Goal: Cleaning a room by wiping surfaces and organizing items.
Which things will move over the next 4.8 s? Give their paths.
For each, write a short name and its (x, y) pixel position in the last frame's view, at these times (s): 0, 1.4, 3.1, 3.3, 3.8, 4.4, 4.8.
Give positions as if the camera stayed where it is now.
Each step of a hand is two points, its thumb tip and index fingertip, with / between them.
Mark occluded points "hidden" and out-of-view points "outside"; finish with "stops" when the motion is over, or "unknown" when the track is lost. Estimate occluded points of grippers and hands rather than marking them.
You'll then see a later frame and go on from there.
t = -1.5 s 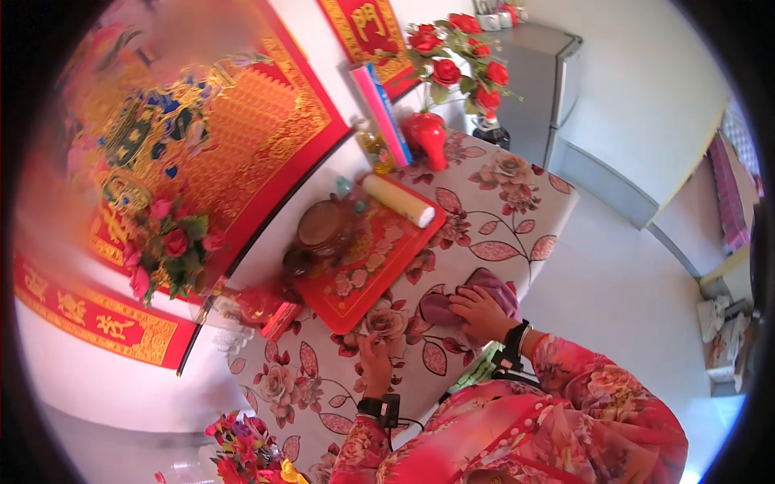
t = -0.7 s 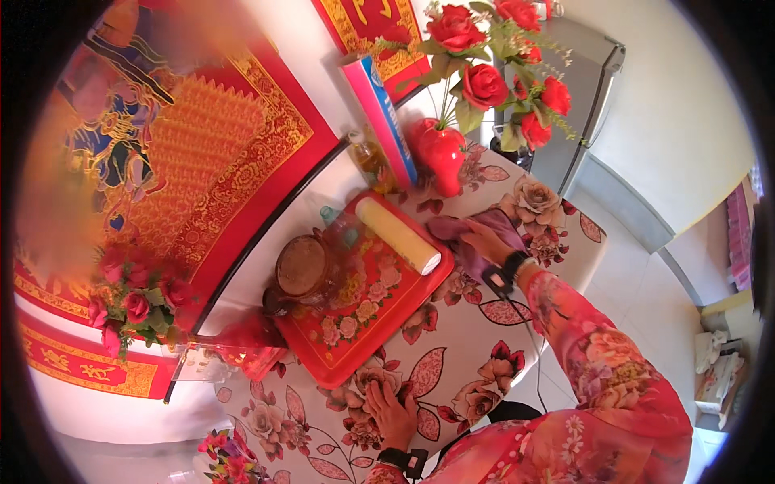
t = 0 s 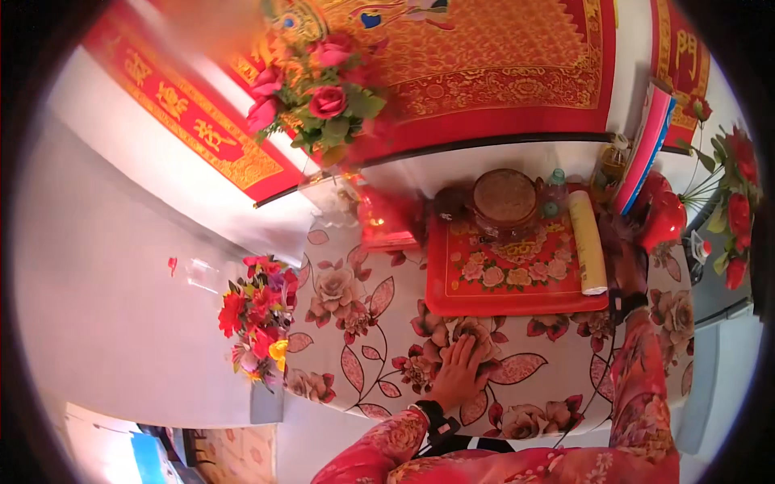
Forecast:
purple cleaning cloth: (618, 234) (652, 339) (644, 392) (678, 373) (687, 262) (656, 200) (656, 222)
left hand: (486, 373)/(481, 346) (472, 366)/(470, 338) (585, 356)/(584, 334) (579, 355)/(577, 332) (663, 321)/(668, 293) (666, 332)/(664, 307) (663, 331)/(663, 304)
right hand: (618, 257)/(622, 237) (641, 350)/(649, 322) (627, 407)/(626, 393) (667, 383)/(666, 374) (686, 277)/(688, 258) (659, 212)/(658, 197) (655, 235)/(659, 218)

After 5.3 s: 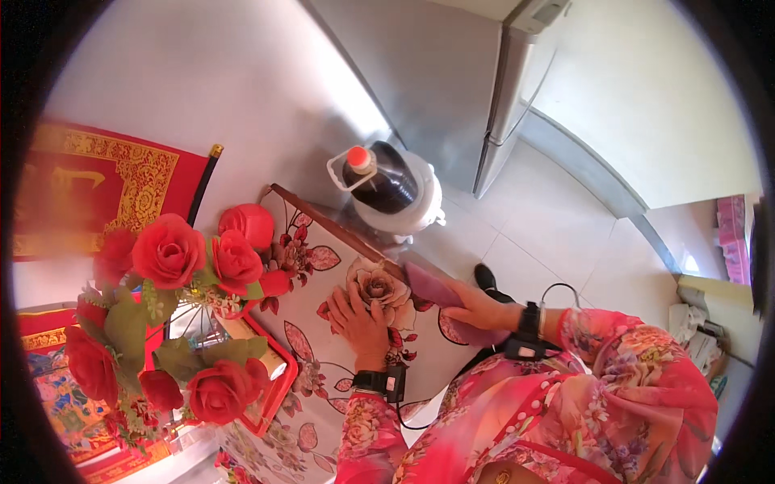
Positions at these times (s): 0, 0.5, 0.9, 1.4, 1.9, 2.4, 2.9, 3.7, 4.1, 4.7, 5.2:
purple cleaning cloth: (441, 294) (456, 194) (388, 153) (384, 153) (422, 189) (393, 156) (412, 158) (396, 191) (399, 186) (399, 220) (438, 204)
left hand: (376, 303)/(351, 286) (351, 173)/(335, 160) (361, 149)/(354, 148) (357, 150)/(353, 147) (354, 154)/(352, 151) (357, 152)/(346, 147) (357, 151)/(355, 147) (355, 145)/(357, 151) (370, 150)/(361, 153) (363, 151)/(357, 151) (353, 154)/(335, 154)
right hand: (446, 316)/(437, 284) (456, 197)/(451, 175) (387, 165)/(388, 148) (373, 146)/(367, 149) (404, 186)/(401, 173) (370, 159)/(362, 157) (389, 161)/(383, 157) (377, 213)/(376, 206) (407, 178)/(403, 167) (372, 233)/(374, 224) (422, 226)/(426, 216)

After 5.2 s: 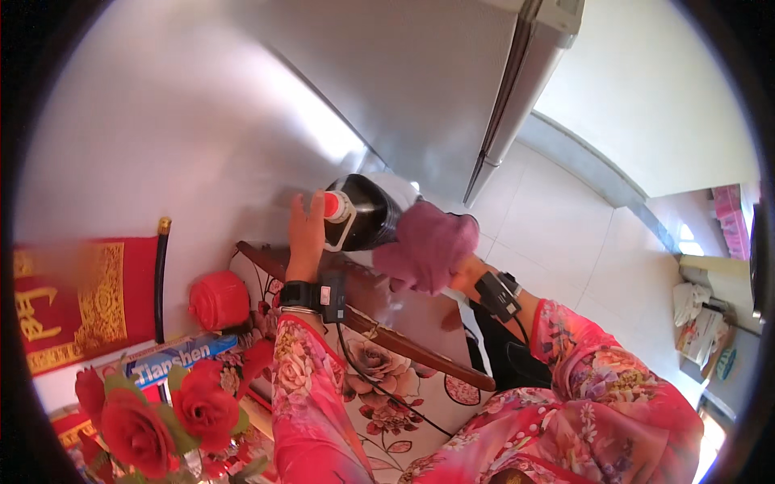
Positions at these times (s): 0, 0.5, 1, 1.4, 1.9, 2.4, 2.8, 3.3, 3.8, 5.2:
purple cleaning cloth: (426, 247) (399, 186) (295, 176) (397, 298) (374, 270) (329, 258) (337, 247) (390, 244) (328, 238) (367, 247)
large dark bottle with red cap: (358, 213) (353, 218) (343, 219) (345, 228) (349, 202) (348, 199) (350, 201) (355, 209) (347, 199) (350, 210)
left hand: (319, 198)/(300, 197) (340, 239)/(321, 243) (310, 273)/(303, 258) (384, 325)/(365, 299) (362, 268)/(344, 262) (325, 233)/(307, 233) (322, 243)/(311, 242) (369, 227)/(356, 239) (321, 237)/(313, 237) (343, 251)/(335, 252)
right hand: (410, 277)/(413, 263) (386, 206)/(380, 197) (315, 208)/(287, 206) (309, 243)/(300, 235) (310, 213)/(295, 214) (308, 205)/(291, 216) (308, 207)/(295, 220) (305, 206)/(296, 220) (302, 209)/(290, 219) (303, 213)/(296, 225)

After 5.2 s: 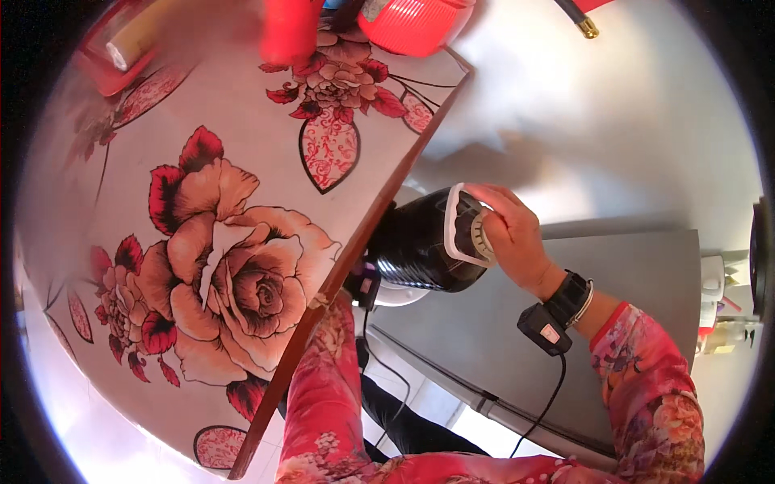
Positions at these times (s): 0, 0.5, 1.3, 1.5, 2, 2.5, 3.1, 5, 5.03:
purple cleaning cloth: (373, 248) (374, 304) (434, 298) (438, 345) (413, 389) (417, 360) (412, 284) (335, 404) (353, 413)
large dark bottle with red cap: (430, 240) (428, 243) (418, 241) (427, 243) (414, 245) (414, 245) (412, 244) (436, 241) (440, 240)
left hand: (376, 215)/(372, 199) (357, 283)/(349, 265) (432, 294)/(430, 286) (429, 330)/(429, 324) (395, 367)/(400, 358) (451, 339)/(439, 298) (462, 279)/(492, 233) (455, 266)/(495, 224) (448, 264)/(487, 219)
right hand: (492, 212)/(474, 191) (481, 209)/(462, 188) (482, 211)/(467, 188) (484, 210)/(473, 188) (471, 286)/(487, 271) (425, 331)/(430, 325) (414, 277)/(415, 270) (350, 399)/(346, 379) (362, 412)/(357, 389)

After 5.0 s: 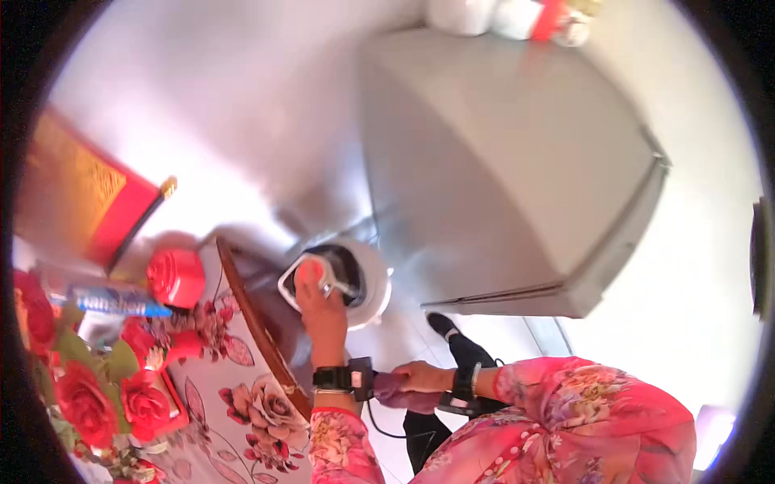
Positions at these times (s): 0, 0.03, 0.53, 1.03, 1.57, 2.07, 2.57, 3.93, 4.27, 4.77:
purple cleaning cloth: (402, 391) (407, 390) (696, 165) (632, 131) (555, 112) (422, 54) (502, 125) (602, 111) (581, 81) (576, 89)
left hand: (343, 282)/(320, 249) (340, 286)/(315, 254) (341, 285)/(316, 255) (542, 284)/(507, 231) (587, 261)/(568, 220) (583, 251)/(569, 213) (590, 264)/(560, 257) (570, 274)/(526, 245) (576, 281)/(541, 249) (578, 279)/(553, 245)
right hand: (404, 382)/(396, 372) (407, 387)/(398, 375) (714, 177)/(685, 130) (636, 148)/(617, 107) (562, 159)/(518, 89) (402, 72)/(384, 30) (509, 161)/(452, 119) (605, 122)/(590, 92) (583, 82)/(568, 52) (575, 99)/(557, 61)

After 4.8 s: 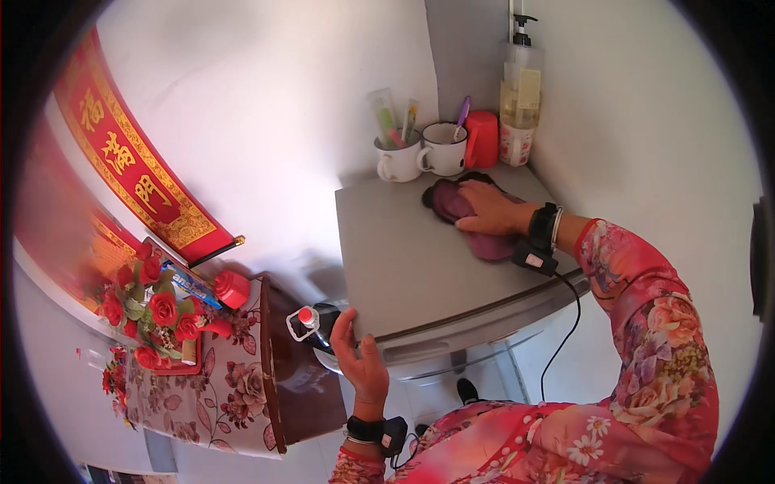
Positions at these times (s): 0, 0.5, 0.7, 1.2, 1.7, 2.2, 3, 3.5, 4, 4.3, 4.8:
purple cleaning cloth: (472, 215) (423, 210) (419, 232) (355, 226) (367, 268) (451, 334) (482, 332) (396, 359) (522, 329) (567, 312) (562, 428)
left hand: (366, 337)/(348, 314) (366, 335)/(351, 313) (368, 338)/(351, 316) (368, 335)/(339, 316) (375, 328)/(332, 313) (355, 330)/(324, 316) (325, 337)/(346, 311) (337, 374)/(348, 358) (352, 426)/(362, 417) (366, 429)/(377, 422) (441, 420)/(448, 417)
right hand: (461, 225)/(462, 194) (412, 219)/(418, 191) (403, 248)/(402, 217) (344, 232)/(340, 211) (354, 280)/(336, 264) (459, 341)/(417, 343) (478, 344)/(455, 336) (395, 375)/(374, 380) (535, 340)/(518, 335) (575, 319)/(570, 313) (584, 416)/(578, 407)

